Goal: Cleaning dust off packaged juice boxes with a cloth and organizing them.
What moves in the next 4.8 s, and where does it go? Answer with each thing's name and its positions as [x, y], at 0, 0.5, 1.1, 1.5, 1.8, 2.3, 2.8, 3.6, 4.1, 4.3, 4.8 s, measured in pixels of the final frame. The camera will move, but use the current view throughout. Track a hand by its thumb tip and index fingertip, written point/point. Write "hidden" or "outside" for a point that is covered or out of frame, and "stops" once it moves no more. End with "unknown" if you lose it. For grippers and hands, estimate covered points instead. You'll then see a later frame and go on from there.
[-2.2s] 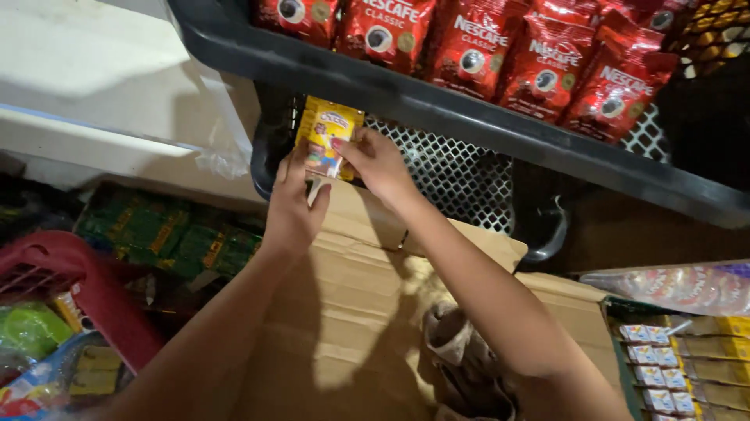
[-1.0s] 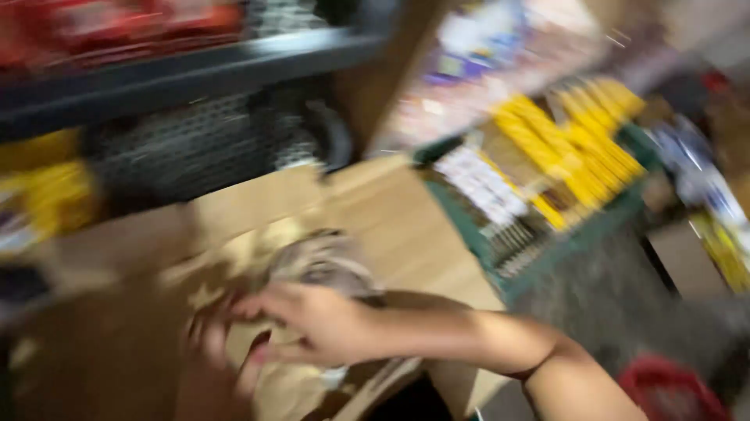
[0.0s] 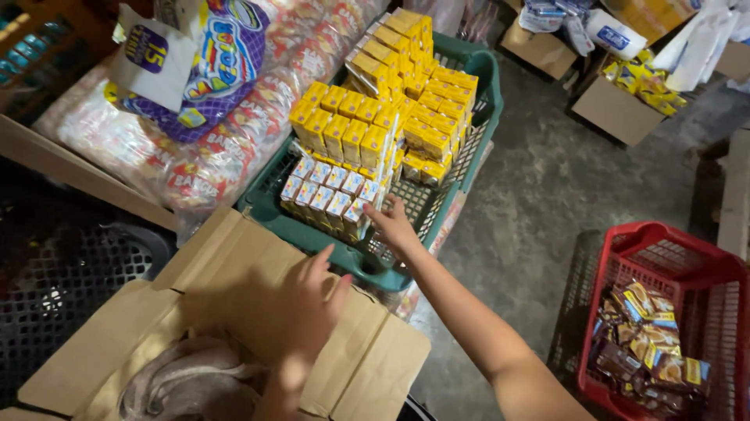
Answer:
wrapped pack of yellow juice boxes: [343, 124] [343, 124] [343, 124] [343, 124] [343, 124] [343, 124] [343, 124] [347, 128] [351, 181] [319, 205] outside
pack of white-topped juice boxes: [329, 195] [332, 196] [344, 207] [335, 209] [343, 204] [344, 201] [339, 198] [332, 196] [331, 201] stops
left hand: [347, 282]/[329, 249] [369, 264]/[351, 241] [305, 236]/[300, 240] [312, 220]/[301, 219] [317, 204]/[289, 190] [320, 203]/[297, 187] [328, 205]/[306, 179] [341, 203]/[327, 191] [291, 186]/[319, 184] [259, 225]/[300, 208] outside
right hand: [369, 209]/[385, 197] [348, 192]/[381, 192] [363, 195]/[380, 202] [367, 187]/[372, 200] [359, 198]/[382, 196] [363, 200]/[381, 192] [362, 173]/[403, 138] [361, 148]/[380, 124] [388, 206]/[402, 176] [356, 257]/[373, 211] [209, 381]/[195, 330]

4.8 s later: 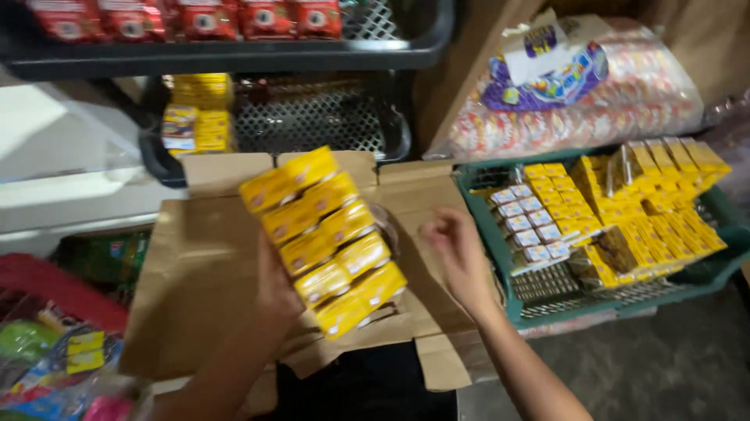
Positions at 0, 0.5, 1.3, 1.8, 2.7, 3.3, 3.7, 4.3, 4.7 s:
wrapped pack of yellow juice boxes: [322, 240] [305, 286] [323, 290] [329, 300] [325, 303] [328, 327] [334, 328] [305, 307] [307, 317]
brown cloth: [382, 234] [364, 231] [271, 284] [274, 264] [277, 243] [291, 255] [296, 254] [305, 350] [362, 272]
left hand: [265, 217]/[313, 215] [233, 281]/[279, 269] [258, 277]/[299, 272] [265, 276]/[304, 273] [265, 285]/[301, 284] [268, 305]/[308, 302] [272, 298]/[312, 300] [242, 290]/[292, 282] [244, 290]/[293, 284]
right hand: [428, 241]/[439, 208] [369, 215]/[393, 192] [262, 315]/[248, 304] [268, 297]/[255, 296] [281, 265]/[266, 253] [290, 276]/[275, 268] [303, 284]/[277, 268] [286, 398]/[280, 392] [330, 246]/[357, 234]

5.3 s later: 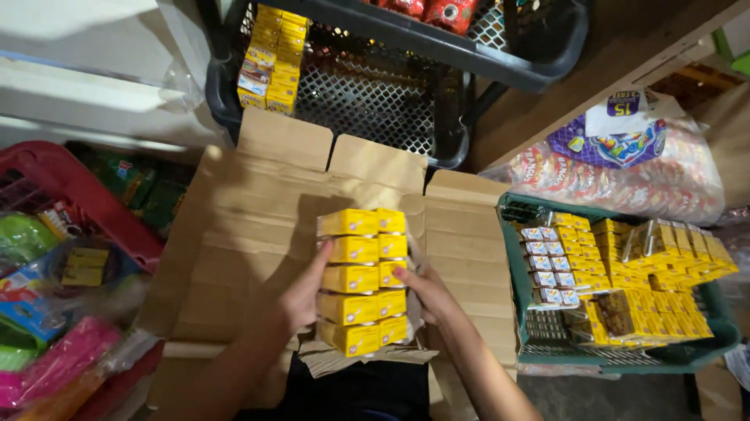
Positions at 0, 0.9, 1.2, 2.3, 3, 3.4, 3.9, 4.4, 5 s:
wrapped pack of yellow juice boxes: [362, 281] [339, 265] [310, 264] [318, 243] [315, 260] [304, 267] [307, 255] [311, 262] [305, 261]
brown cloth: [416, 292] [397, 290] [369, 293] [326, 297] [340, 256] [352, 226] [353, 299] [389, 265] [389, 271]
left hand: [334, 237]/[354, 255] [316, 221]/[325, 221] [312, 239]/[319, 234] [288, 239]/[301, 225] [317, 247]/[327, 239] [298, 232]/[296, 254] [290, 254]/[297, 232] [260, 244]/[281, 231] [255, 294]/[265, 265]
right hand: [395, 264]/[402, 246] [377, 268]/[413, 237] [359, 298]/[369, 235] [302, 337]/[283, 318] [312, 299]/[305, 266] [341, 238]/[338, 209] [326, 349]/[304, 334] [407, 227]/[384, 229] [395, 233]/[387, 228]

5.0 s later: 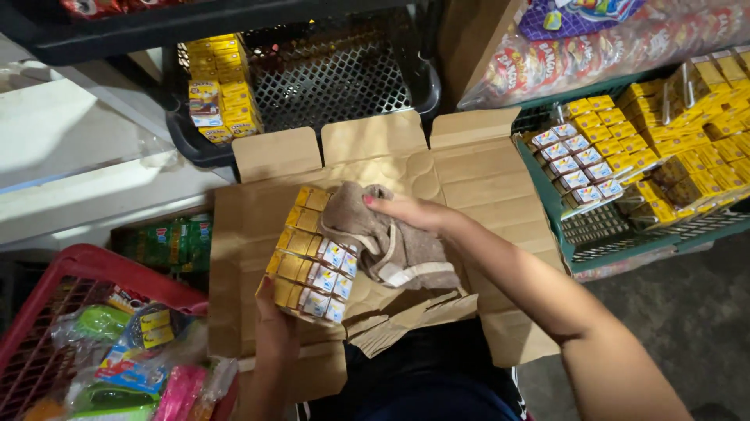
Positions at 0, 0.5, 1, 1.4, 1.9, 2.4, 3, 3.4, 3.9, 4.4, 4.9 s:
wrapped pack of yellow juice boxes: [313, 257] [338, 267] [328, 259] [329, 261] [338, 253] [344, 242] [346, 238] [337, 254] [331, 250] [319, 254] [331, 239]
brown cloth: [387, 237] [409, 247] [401, 244] [377, 220] [388, 243] [392, 244] [393, 240] [440, 229] [421, 253] [403, 241] [376, 238]
left hand: [279, 302]/[277, 275] [295, 287]/[314, 269] [333, 320]/[270, 266] [343, 314]/[267, 265] [342, 312]/[262, 269] [344, 307]/[301, 261] [343, 312]/[291, 260] [339, 325]/[256, 263] [328, 310]/[256, 256] [282, 281]/[302, 266] [279, 297]/[315, 308]
right hand: [371, 202]/[376, 196] [375, 217]/[369, 202] [371, 213]/[380, 223] [366, 206]/[373, 167] [336, 259]/[325, 248] [335, 274]/[326, 263] [331, 272]/[311, 261] [439, 195]/[418, 164] [394, 249]/[368, 214] [375, 225]/[355, 190] [296, 280]/[274, 258]

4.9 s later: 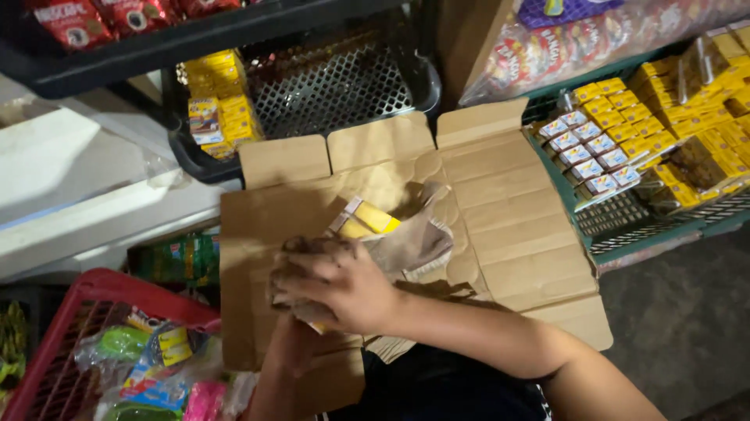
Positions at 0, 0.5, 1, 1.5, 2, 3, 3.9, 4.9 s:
wrapped pack of yellow juice boxes: [342, 246] [336, 265] [333, 269] [335, 265] stops
brown cloth: [387, 249] [397, 235] [395, 226] [389, 216] [390, 220] [387, 227] [475, 256] [473, 240]
left hand: [293, 307]/[330, 316] [300, 290]/[320, 278] [302, 291]/[320, 282] [303, 293]/[318, 280] [305, 294]/[323, 282] [305, 296]/[327, 290] [295, 293]/[315, 279] [288, 296]/[327, 276]
right hand: [308, 297]/[284, 276] [322, 264]/[312, 246] [342, 242]/[321, 228] [362, 226]/[334, 210] [362, 222]/[347, 195] [351, 216]/[334, 188] [450, 235]/[447, 203] [377, 233]/[367, 223]

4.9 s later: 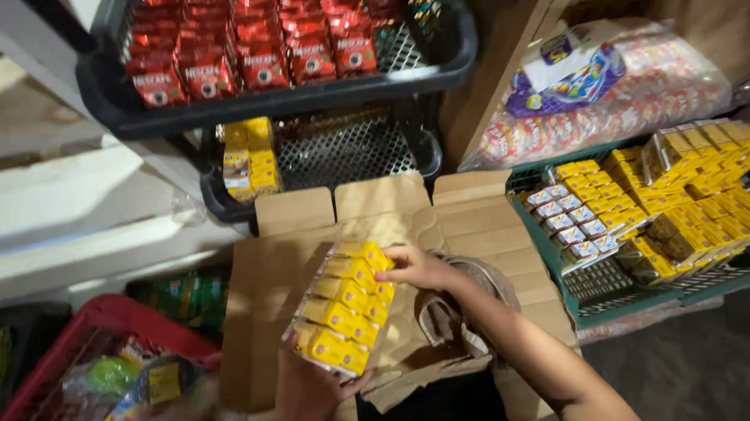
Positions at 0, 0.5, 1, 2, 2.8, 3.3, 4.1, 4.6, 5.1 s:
wrapped pack of yellow juice boxes: [342, 306] [345, 316] [339, 317] [345, 311] [319, 176] [316, 158] [313, 161] [311, 160] hidden
left hand: [294, 335]/[331, 319] [320, 378]/[360, 361] [313, 405]/[309, 398] [343, 382]/[320, 302] [333, 218]/[287, 167] [322, 169]/[300, 141] [306, 175]/[303, 147] [302, 158]/[303, 153] [304, 162]/[304, 156]
right hand: [381, 281]/[372, 271] [362, 281]/[352, 266] [376, 270]/[372, 268] [360, 332]/[373, 284] [324, 186]/[337, 160] [315, 141]/[320, 144] [315, 168]/[327, 146] [314, 173]/[325, 152] [312, 166]/[323, 157]

